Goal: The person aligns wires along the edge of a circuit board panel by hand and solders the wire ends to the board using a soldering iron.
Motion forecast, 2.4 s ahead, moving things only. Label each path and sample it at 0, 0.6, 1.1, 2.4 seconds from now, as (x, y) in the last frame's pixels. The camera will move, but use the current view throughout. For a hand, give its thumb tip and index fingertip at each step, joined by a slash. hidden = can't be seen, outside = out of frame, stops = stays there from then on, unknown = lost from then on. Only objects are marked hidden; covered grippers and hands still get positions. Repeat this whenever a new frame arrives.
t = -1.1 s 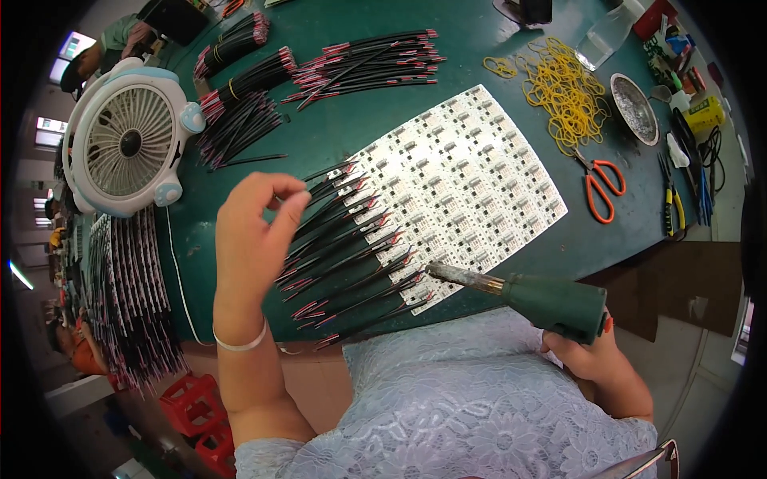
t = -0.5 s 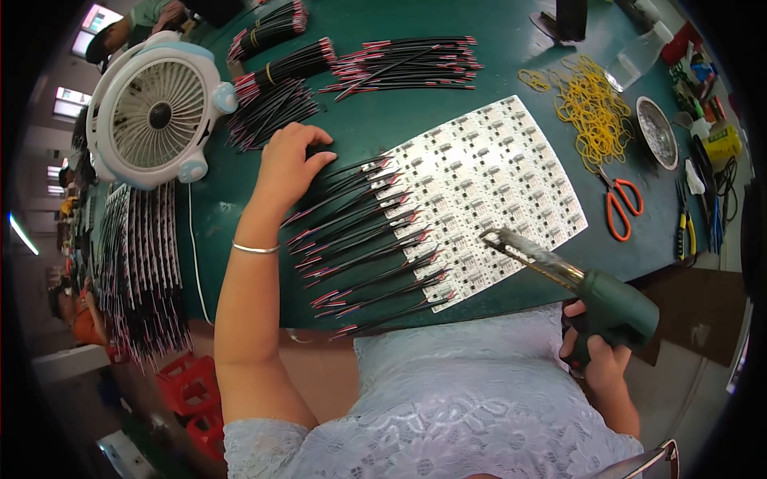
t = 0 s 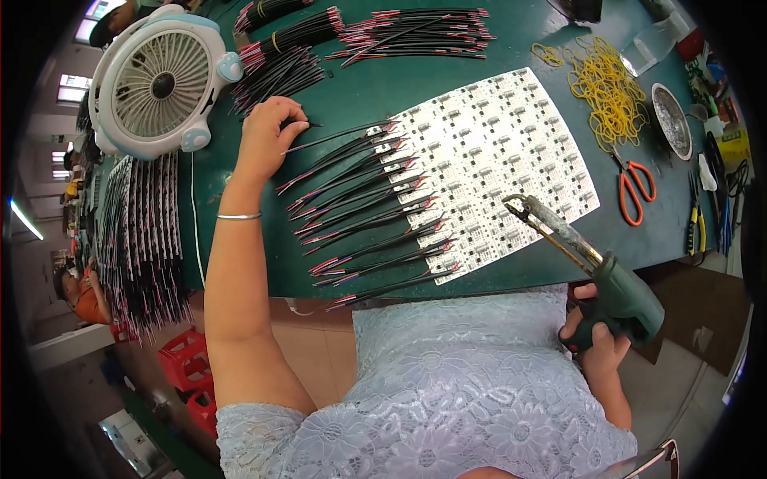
green soldering gun: (621, 293) (597, 328) (571, 323) (563, 325)
black wire with red tips: (295, 120) (419, 225) (435, 243) (426, 242)
left hand: (300, 124)/(299, 115) (372, 262)/(389, 246) (436, 276)/(448, 265) (442, 276)/(451, 267)
right hand: (598, 327)/(598, 276) (567, 353)/(564, 329) (556, 344)/(555, 326) (552, 343)/(552, 331)

